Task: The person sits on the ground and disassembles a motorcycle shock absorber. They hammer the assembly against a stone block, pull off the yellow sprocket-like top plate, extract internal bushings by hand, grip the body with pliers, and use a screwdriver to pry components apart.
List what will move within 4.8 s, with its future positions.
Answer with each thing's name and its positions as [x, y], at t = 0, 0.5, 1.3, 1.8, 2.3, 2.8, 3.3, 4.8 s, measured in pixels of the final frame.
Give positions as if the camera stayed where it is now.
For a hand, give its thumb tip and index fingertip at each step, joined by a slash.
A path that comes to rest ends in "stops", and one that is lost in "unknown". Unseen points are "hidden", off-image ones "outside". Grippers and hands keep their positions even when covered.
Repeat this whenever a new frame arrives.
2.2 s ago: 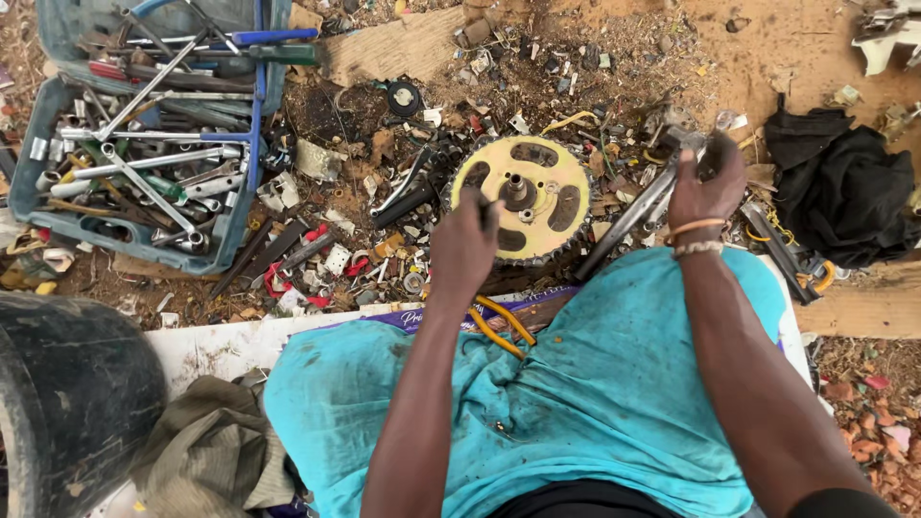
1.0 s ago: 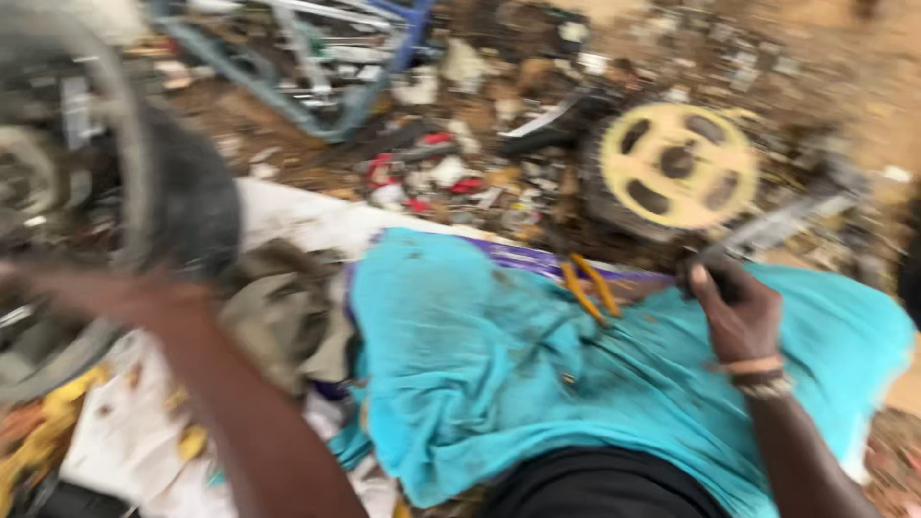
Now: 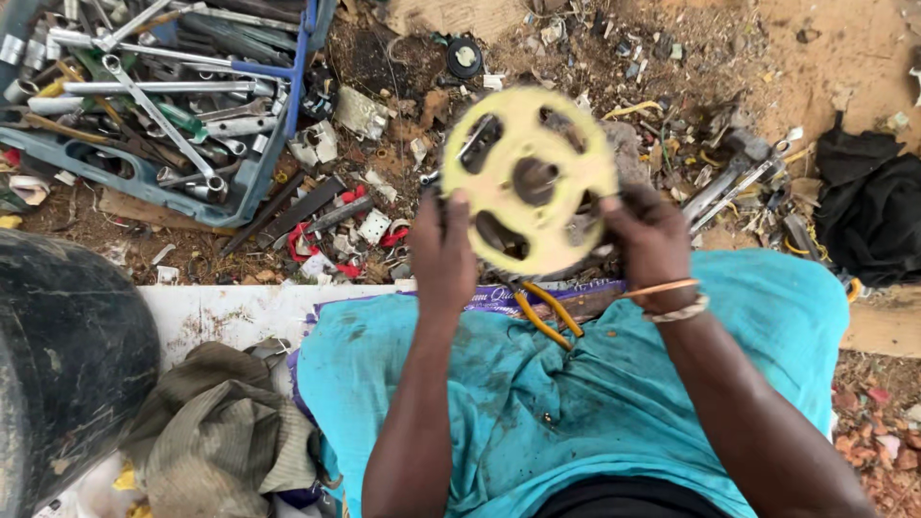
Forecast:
yellow sprocket plate: [530, 180] [476, 205] [481, 208] [483, 205] [487, 201] [499, 203] [551, 264] [576, 262]
steel hammer: [708, 194] [697, 209] [785, 196] [550, 264] [654, 244] [614, 251] [598, 259] [598, 259]
round metal clutch hub: [534, 178] [479, 206] [483, 208] [485, 204] [471, 210] [456, 215] [441, 221] [441, 221]
left hand: [466, 198]/[468, 201] [420, 198]/[418, 210] [415, 196]/[424, 221] [422, 189]/[429, 216] [437, 186]/[440, 212] [461, 196]/[459, 197] [459, 230]/[470, 236] [449, 177]/[499, 149]
right hand: [611, 206]/[609, 193] [673, 206]/[690, 205] [709, 228]/[745, 219] [539, 311]/[547, 296] [626, 268]/[642, 276] [611, 262]/[608, 273] [649, 212]/[626, 237] [646, 319]/[630, 299]

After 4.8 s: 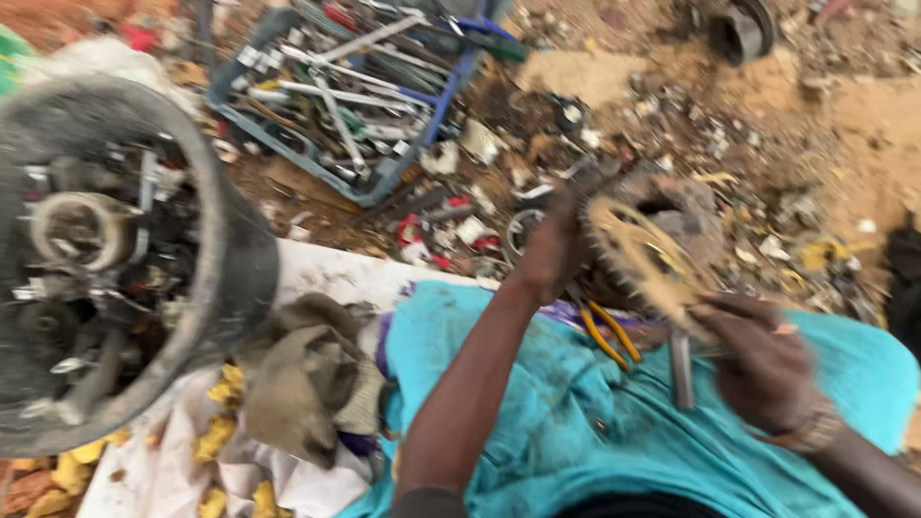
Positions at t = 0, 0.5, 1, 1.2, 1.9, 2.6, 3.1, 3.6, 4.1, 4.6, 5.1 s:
steel hammer: [679, 353] [679, 353] [679, 353] [679, 353] [679, 353] [679, 353] [679, 353] [679, 353] [679, 353] [664, 308] [762, 324]
round metal clutch hub: [527, 235] [527, 235] [527, 235] [527, 235] [527, 235] [527, 235] [533, 242] [561, 234] [601, 240] [625, 222] [655, 228]
left hand: [558, 186]/[595, 180] [415, 199]/[431, 186] [414, 203]/[439, 189] [426, 200]/[442, 190] [390, 199]/[420, 188] [526, 240]/[509, 209] [535, 261]/[527, 230] [524, 226]/[532, 222] [560, 241]/[571, 233] [601, 226]/[589, 217] [620, 254]/[607, 233]
right hand: [710, 336]/[698, 310] [450, 212]/[449, 184] [512, 259]/[501, 239] [647, 311]/[646, 302] [589, 339]/[597, 326] [613, 321]/[607, 310] [650, 348]/[657, 341] [570, 310]/[630, 237] [565, 271]/[651, 203] [656, 294]/[717, 272] [737, 348]/[759, 328]

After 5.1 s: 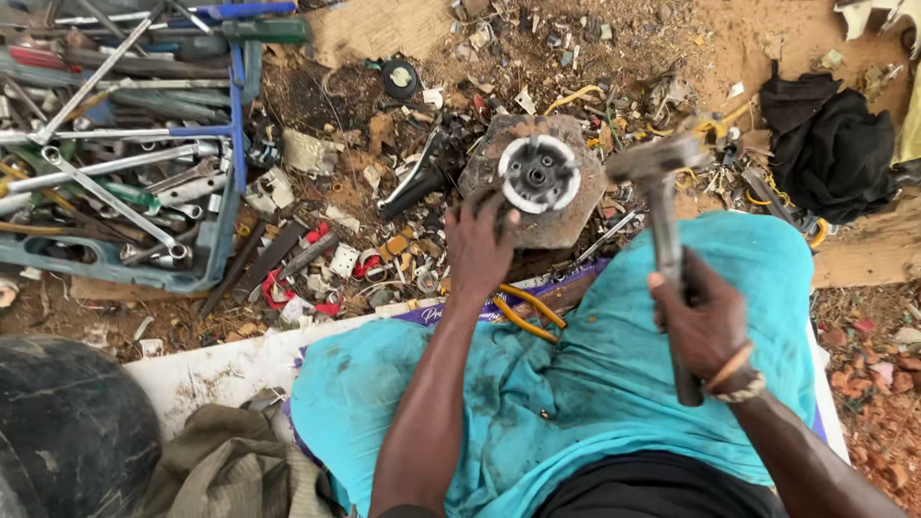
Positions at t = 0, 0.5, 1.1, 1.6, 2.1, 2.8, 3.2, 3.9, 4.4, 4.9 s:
steel hammer: [668, 252] [609, 221] [599, 229] [593, 230] [671, 214] [628, 233] [633, 228] [630, 234] [791, 219] [834, 101]
short steel punch: [307, 255] [307, 255] [307, 255] [307, 255] [307, 255] [307, 255] [358, 219] [466, 144] [546, 151] [551, 152]
left hand: [513, 213]/[494, 191] [437, 193]/[407, 180] [451, 203]/[428, 189] [396, 197]/[376, 192] [344, 208]/[330, 204] [579, 221]/[535, 157] [345, 209]/[348, 202] [473, 155]/[474, 137] [553, 162]/[543, 147] [559, 162]/[548, 142]
right hand: [652, 279]/[668, 245] [601, 249]/[613, 226] [589, 245]/[604, 243] [588, 247]/[596, 243] [666, 220]/[655, 234] [624, 222]/[608, 221] [633, 211]/[620, 220] [622, 224]/[608, 226] [832, 208]/[774, 216] [789, 123]/[758, 151]

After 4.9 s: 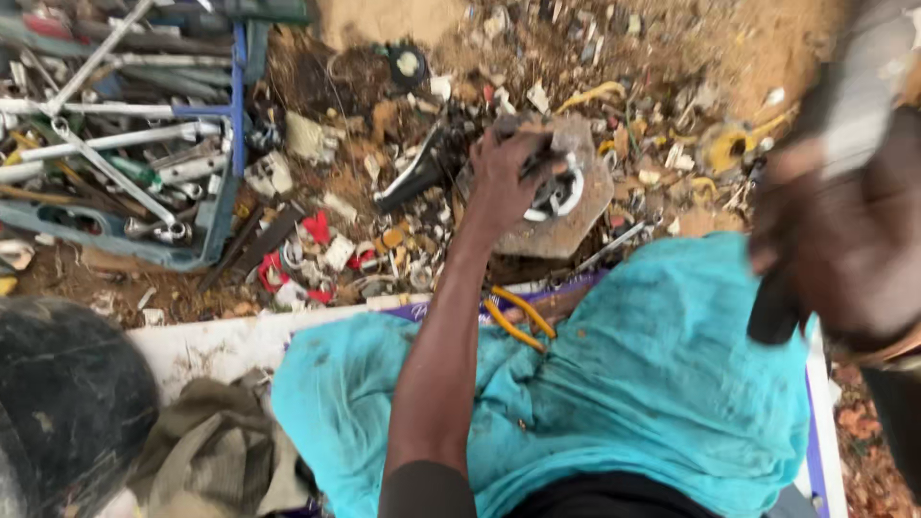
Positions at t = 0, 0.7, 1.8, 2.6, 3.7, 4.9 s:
steel hammer: [849, 144] [681, 194] [674, 217] [729, 226] [639, 211] [569, 240]
round metal clutch hub: [553, 187] [553, 187] [553, 187] [553, 187] [539, 181] [499, 309]
short steel punch: [554, 155] [556, 149] [523, 155] [562, 184] [428, 212] [428, 212]
left hand: [562, 166]/[553, 144] [562, 169]/[550, 138] [546, 172]/[528, 140] [566, 197]/[562, 164] [571, 225]/[522, 140] [339, 209]/[346, 184]
right hand: [798, 160]/[762, 186] [661, 212]/[677, 224] [662, 222]/[652, 237] [689, 247]/[685, 255] [622, 182]/[614, 196] [518, 245]/[488, 253]

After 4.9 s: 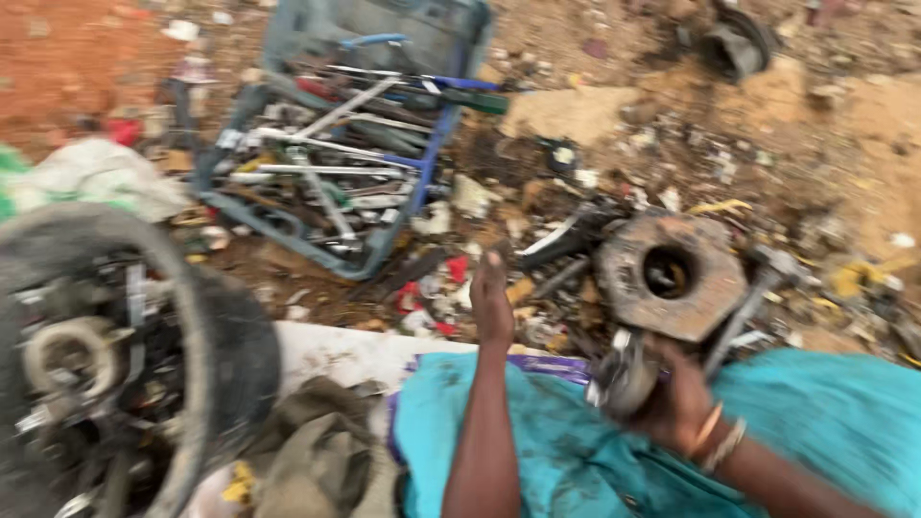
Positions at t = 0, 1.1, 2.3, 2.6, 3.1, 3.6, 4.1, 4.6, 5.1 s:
left hand: [491, 258]/[491, 241] [441, 255]/[466, 245] [446, 252]/[464, 243] [449, 259]/[465, 239] [444, 248]/[467, 232] [426, 263]/[449, 252] stops
right hand: [655, 320]/[619, 323] [702, 306]/[711, 289] [741, 262]/[762, 253] [716, 375]/[706, 360] [662, 312]/[639, 292] [762, 314]/[774, 303] [662, 303]/[668, 305] [675, 293]/[666, 277] [698, 280]/[688, 267]

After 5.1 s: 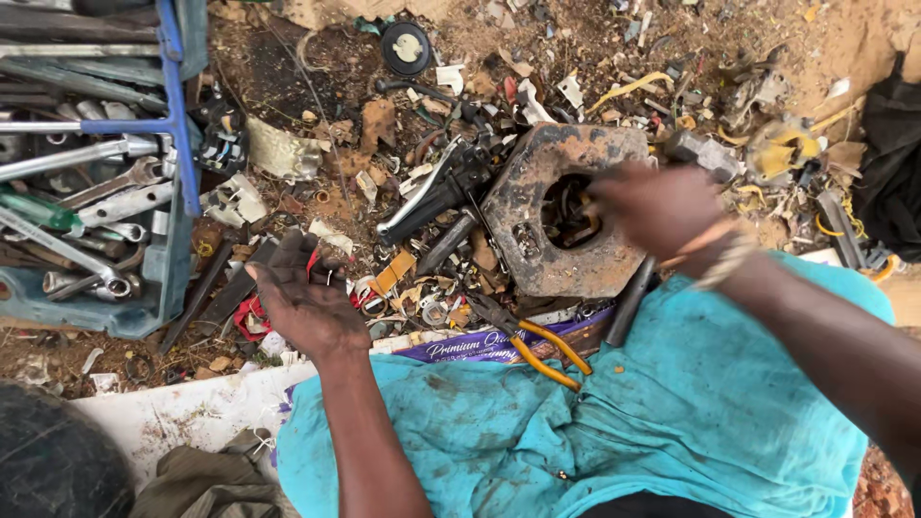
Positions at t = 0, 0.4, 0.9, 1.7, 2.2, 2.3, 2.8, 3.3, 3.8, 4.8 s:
right hand: [607, 202]/[594, 185] [571, 223]/[571, 208] [583, 221]/[582, 209] [573, 215]/[577, 209] [587, 216]/[598, 205] [589, 219]/[601, 208] [592, 215]/[602, 213] [653, 162]/[659, 160] [598, 214]/[617, 212] [555, 234]/[565, 231]

